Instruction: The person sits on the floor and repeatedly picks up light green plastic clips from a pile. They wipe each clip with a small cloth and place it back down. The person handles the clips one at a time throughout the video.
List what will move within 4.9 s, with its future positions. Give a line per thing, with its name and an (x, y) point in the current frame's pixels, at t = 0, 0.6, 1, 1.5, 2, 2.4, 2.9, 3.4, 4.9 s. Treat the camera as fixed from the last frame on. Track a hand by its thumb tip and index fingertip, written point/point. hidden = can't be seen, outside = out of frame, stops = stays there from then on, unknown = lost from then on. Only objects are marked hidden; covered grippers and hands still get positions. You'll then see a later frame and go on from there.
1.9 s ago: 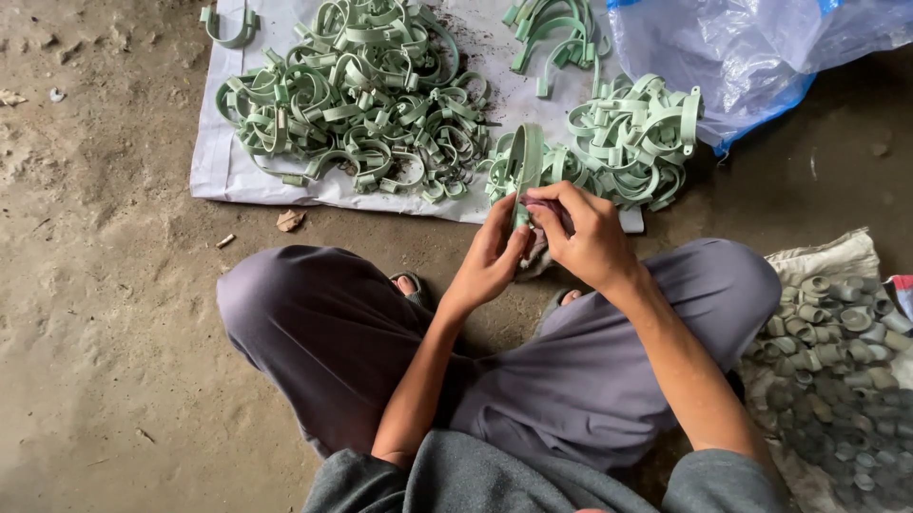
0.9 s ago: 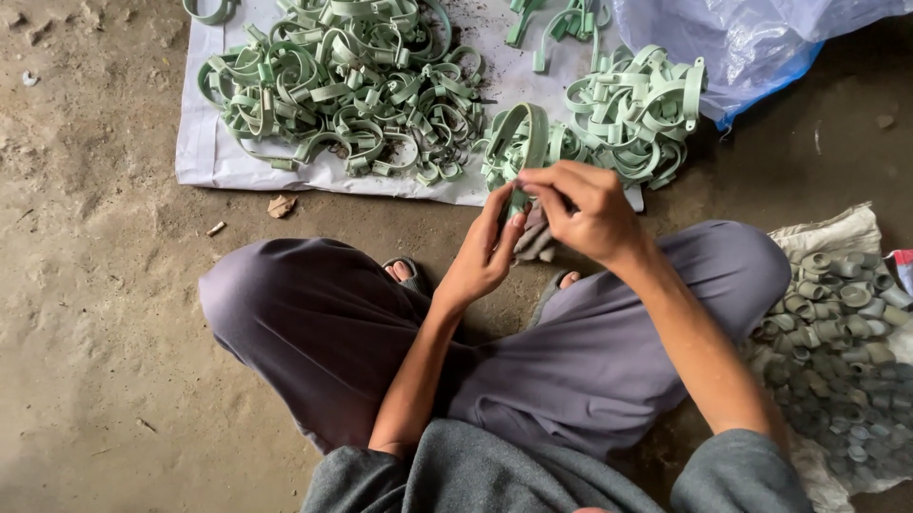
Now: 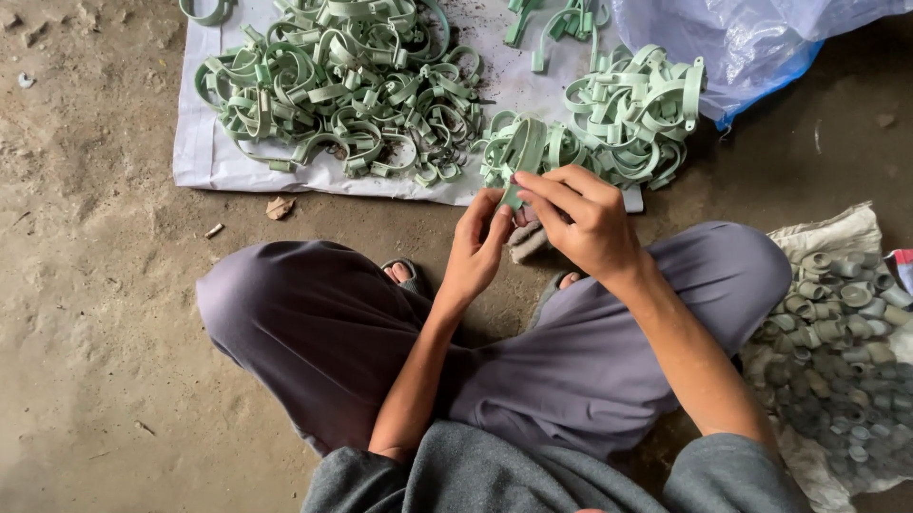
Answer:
large light green curved plastic clip: (524, 160) (524, 162) (529, 156) (507, 150) (545, 157) (536, 146) (553, 166) (547, 161) (520, 152)
small dirty pink cloth: (528, 232) (531, 228) (533, 230) (546, 228) (550, 233) (557, 221) (558, 234) (561, 220) (581, 199)
left hand: (505, 208)/(521, 203) (505, 204)/(516, 212) (504, 206)/(514, 216) (492, 200)/(507, 205) (516, 206)/(526, 217) (509, 204)/(515, 203) (518, 215)/(529, 223) (513, 215)/(525, 217) (506, 203)/(489, 187)
right hand: (522, 183)/(510, 172) (530, 175)/(525, 158) (524, 194)/(519, 180) (550, 182)/(535, 179) (551, 165)/(551, 173) (568, 156)/(568, 171) (566, 170)/(567, 178) (567, 162)/(563, 180) (631, 129)/(623, 140)

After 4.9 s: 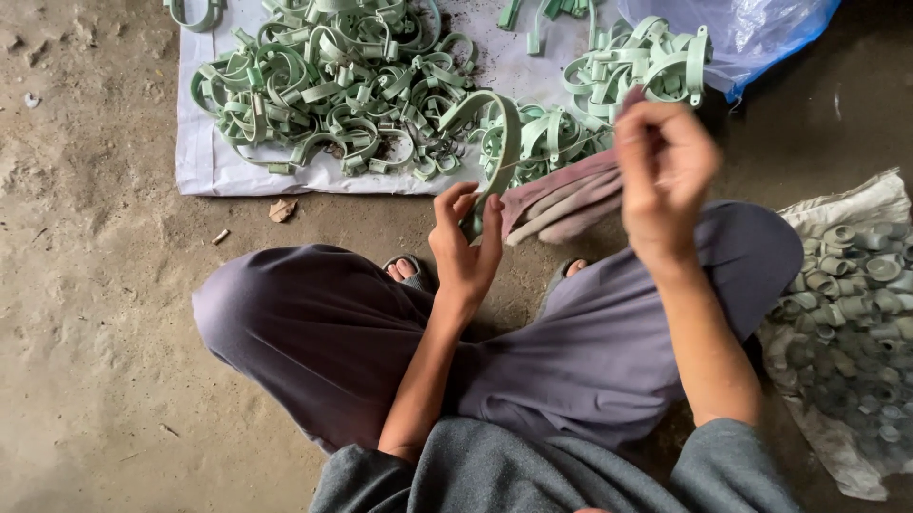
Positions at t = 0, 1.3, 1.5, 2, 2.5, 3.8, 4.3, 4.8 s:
large light green curved plastic clip: (508, 145) (523, 143) (521, 142) (509, 138) (484, 143) (497, 139) (526, 163) (529, 164)
small dirty pink cloth: (571, 192) (524, 248) (536, 251) (564, 202) (747, 129) (519, 238) (541, 230) (571, 206)
left hand: (496, 199)/(478, 183) (503, 218)/(513, 184) (506, 221)/(516, 194) (490, 218)/(497, 214) (478, 215)/(483, 214) (479, 213)/(491, 199) (498, 229)/(509, 217) (498, 225)/(511, 201)
right hand: (619, 116)/(611, 128) (511, 199)/(507, 196) (518, 180)/(515, 174) (606, 118)/(602, 112) outside/(865, 125) (495, 211)/(496, 204) (534, 159)/(534, 154) (558, 172)/(576, 157)

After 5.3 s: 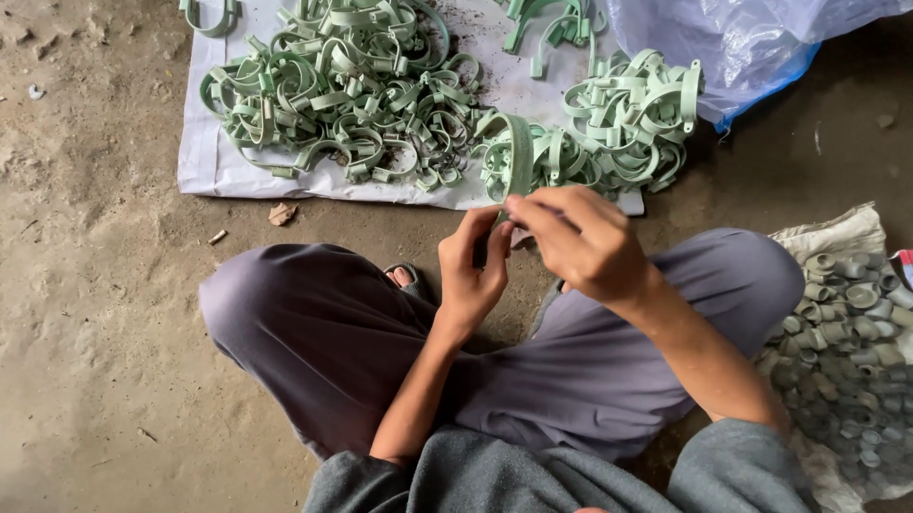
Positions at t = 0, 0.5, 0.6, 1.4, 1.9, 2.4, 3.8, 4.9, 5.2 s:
large light green curved plastic clip: (519, 160) (520, 161) (528, 174) (549, 179) (528, 173) (528, 178) (533, 179) (528, 191) (528, 194)
small dirty pink cloth: (524, 237) (519, 238) (553, 217) (577, 214) (523, 244) (540, 240) (560, 229) (551, 224) (549, 228)
left hand: (504, 220)/(513, 214) (500, 224)/(511, 219) (510, 231)/(517, 226) (523, 235)/(535, 233) (508, 226)/(525, 226) (510, 239)/(525, 232) (516, 237)/(531, 234) (508, 222)/(522, 229) (511, 229)/(521, 237)
right hand: (525, 205)/(513, 202) (519, 195)/(507, 188) (532, 177)/(525, 170) (570, 168)/(570, 164) (522, 216)/(526, 220) (528, 208)/(535, 225) (541, 188)/(555, 213) (547, 181)/(547, 177) (550, 182)/(551, 191)

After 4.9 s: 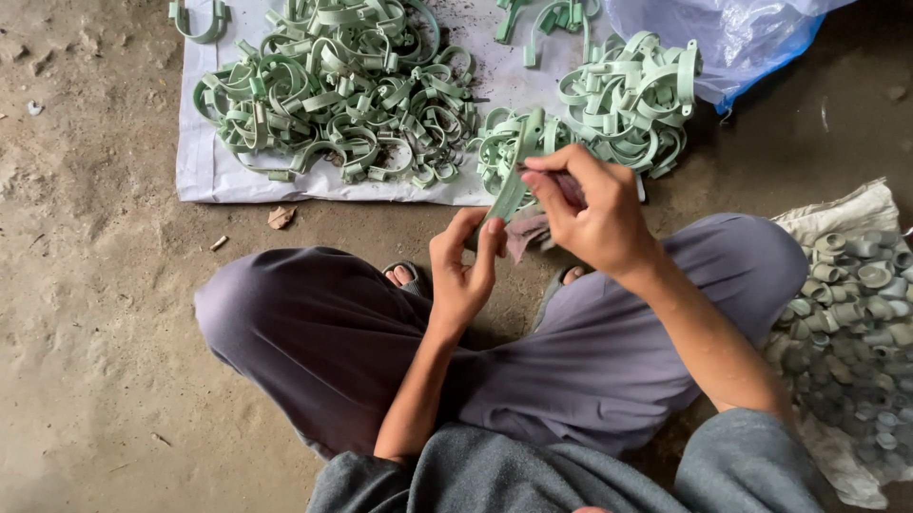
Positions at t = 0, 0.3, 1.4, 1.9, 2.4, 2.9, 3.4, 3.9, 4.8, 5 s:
large light green curved plastic clip: (512, 185) (512, 187) (504, 194) (507, 206) (488, 208) (490, 210) (508, 216) (501, 216) (512, 230) (505, 215)
small dirty pink cloth: (536, 218) (535, 221) (521, 234) (530, 236) (566, 213) (593, 201) (596, 204) (573, 193) (573, 189) (575, 209)
left hand: (494, 218)/(508, 224) (497, 224)/(507, 232) (494, 223)/(511, 227) (493, 228)/(512, 228) (473, 220)/(494, 234) (478, 227)/(498, 238) (498, 229)/(524, 216) (493, 222)/(509, 226) (500, 230)/(520, 235) (502, 232)/(519, 230)
right hand: (530, 174)/(530, 170) (533, 175)/(535, 184) (510, 203)/(515, 212) (525, 186)/(530, 201) (561, 168)/(566, 169) (610, 115)/(610, 119) (622, 119)/(626, 120) (559, 169)/(565, 158) (576, 141)/(575, 148) (603, 140)/(600, 143)

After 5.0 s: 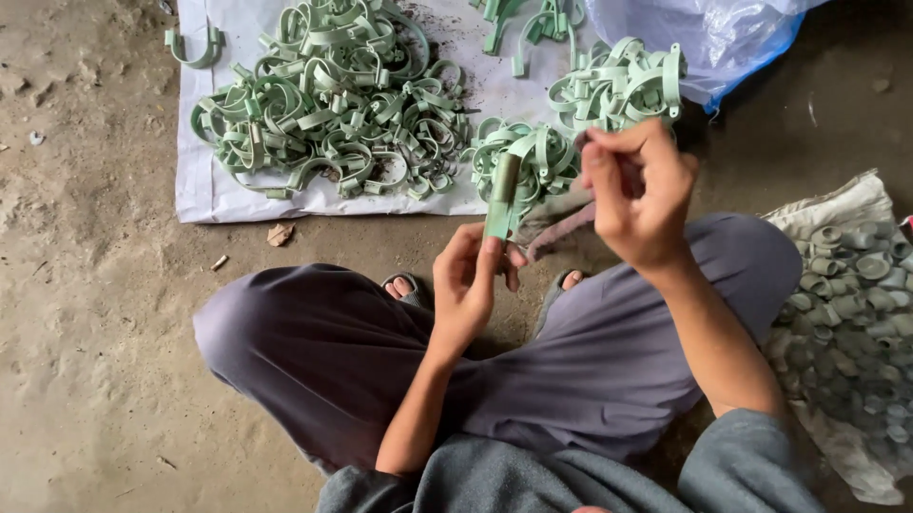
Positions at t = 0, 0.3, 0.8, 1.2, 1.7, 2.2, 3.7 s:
large light green curved plastic clip: (498, 222) (495, 228) (494, 227) (501, 233) (461, 246) (483, 196) (512, 144)
small dirty pink cloth: (565, 214) (539, 242) (537, 223) (574, 221) (572, 214) (535, 240) (537, 230)
left hand: (496, 239)/(512, 237) (496, 242)/(505, 238) (488, 244)/(509, 243) (515, 241)/(520, 232) (497, 247)/(495, 235) (489, 234)/(484, 229) (496, 245)/(502, 217)
right hand: (589, 145)/(586, 149) (539, 188)/(533, 188) (530, 209)/(524, 202) (597, 148)/(589, 146) (595, 129)/(597, 136) (513, 242)/(503, 205) (503, 228)/(496, 217)

